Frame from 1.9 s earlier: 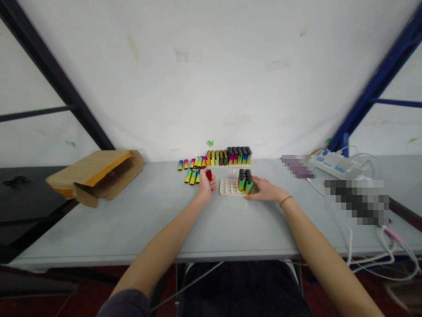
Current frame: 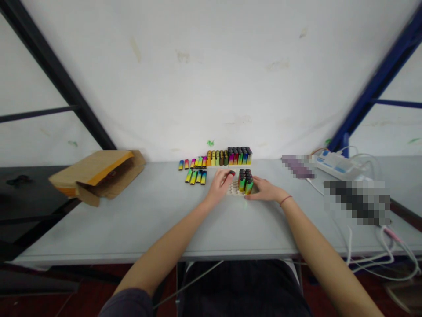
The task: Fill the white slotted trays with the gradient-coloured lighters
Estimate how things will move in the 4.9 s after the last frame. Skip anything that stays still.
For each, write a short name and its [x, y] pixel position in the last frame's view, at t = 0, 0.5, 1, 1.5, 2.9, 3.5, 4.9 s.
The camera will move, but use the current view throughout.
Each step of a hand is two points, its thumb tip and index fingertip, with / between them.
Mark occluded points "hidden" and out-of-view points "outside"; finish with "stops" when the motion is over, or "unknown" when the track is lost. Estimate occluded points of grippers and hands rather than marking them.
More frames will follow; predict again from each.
red-yellow gradient lighter: [230, 177] [243, 185] [247, 185] stops
blue-yellow gradient lighter: [204, 178] [204, 178] [205, 175] [213, 171] [216, 177] [216, 178] [238, 173]
left hand: [234, 175]/[232, 174] [242, 187]/[244, 180] [211, 177]/[209, 172] [215, 172]/[217, 172] [214, 170]/[217, 180] [214, 171]/[216, 179] [238, 174]/[241, 168]

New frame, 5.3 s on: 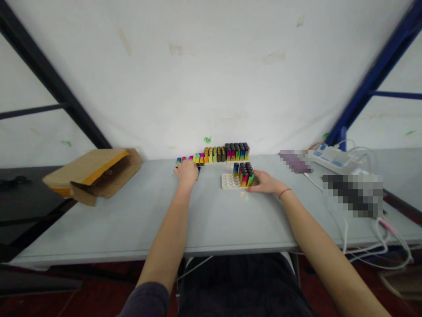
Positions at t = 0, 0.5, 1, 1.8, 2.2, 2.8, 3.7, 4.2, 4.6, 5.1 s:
blue-yellow gradient lighter: [200, 173] [204, 172] [210, 165] [207, 163] [209, 164] [220, 167] [235, 170] stops
green-yellow gradient lighter: [191, 175] [191, 175] [191, 175] [191, 175] [191, 175] [191, 175] [191, 175] [191, 175] [201, 173] [217, 171]
left hand: [194, 166]/[196, 168] [205, 176]/[204, 173] [214, 161]/[210, 160] [203, 156]/[208, 165] [205, 154]/[209, 167] unknown

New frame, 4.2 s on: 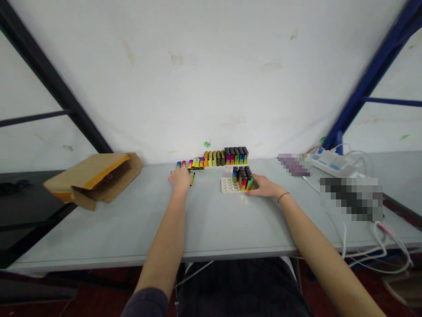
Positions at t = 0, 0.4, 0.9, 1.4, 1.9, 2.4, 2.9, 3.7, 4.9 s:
green-yellow gradient lighter: [192, 179] [201, 177] [217, 175] [213, 171] [213, 172] [212, 171] [209, 171] [235, 177] [235, 178]
green-yellow gradient lighter: [186, 177] [186, 177] [186, 177] [186, 177] [186, 177] [186, 177] [186, 177] [186, 177] [203, 168]
left hand: [193, 173]/[190, 172] [203, 180]/[201, 178] [220, 163]/[219, 168] [210, 161]/[215, 173] [210, 167]/[214, 173] [210, 165]/[213, 173] [204, 161]/[210, 169] [236, 177]/[236, 172] [202, 162]/[206, 163]

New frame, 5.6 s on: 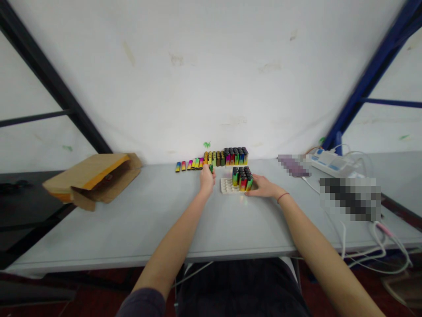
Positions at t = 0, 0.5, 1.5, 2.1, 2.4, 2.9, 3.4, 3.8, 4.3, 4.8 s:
magenta-yellow gradient lighter: [190, 165] [190, 165] [190, 165] [190, 163] [190, 162] [186, 170] [206, 175] [206, 174] [213, 172] [214, 178]
red-yellow gradient lighter: [184, 166] [184, 166] [184, 166] [184, 166] [182, 168] [179, 171] [200, 176] [199, 177] stops
blue-yellow gradient lighter: [178, 166] [178, 166] [178, 166] [178, 166] [176, 169] [174, 172] [194, 175] [194, 177] stops

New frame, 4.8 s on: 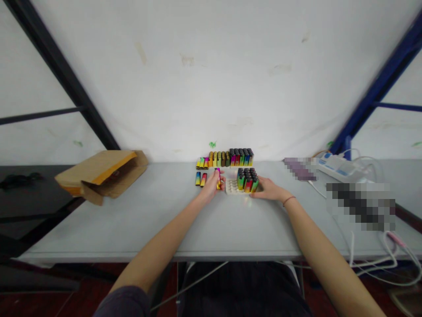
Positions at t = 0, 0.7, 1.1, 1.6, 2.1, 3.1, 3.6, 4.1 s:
magenta-yellow gradient lighter: [218, 178] [213, 179] [213, 179] [228, 178] [240, 184] stops
red-yellow gradient lighter: [204, 179] [204, 179] [204, 179] [204, 179] [204, 179] [204, 179] [208, 178] [212, 175]
left hand: [221, 167]/[223, 173] [211, 171]/[214, 182] [212, 169]/[214, 182] [229, 175]/[229, 178] [240, 185]/[242, 181] [240, 186]/[243, 178] [212, 180]/[208, 179] [207, 164]/[213, 171]

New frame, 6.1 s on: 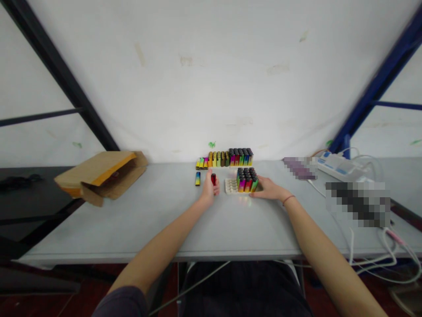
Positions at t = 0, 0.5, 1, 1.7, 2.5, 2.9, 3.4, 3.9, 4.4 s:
red-yellow gradient lighter: [214, 180] [212, 179] [214, 179] [232, 174] stops
blue-yellow gradient lighter: [198, 179] [198, 179] [198, 179] [198, 179] [203, 176] [218, 173] [214, 173] stops
left hand: [210, 168]/[214, 182] [209, 170]/[213, 183] [211, 172]/[216, 182] [233, 171]/[235, 169] [207, 178]/[205, 175] [221, 165]/[221, 170] [208, 162]/[215, 175] [209, 166]/[214, 176] [210, 168]/[214, 176]

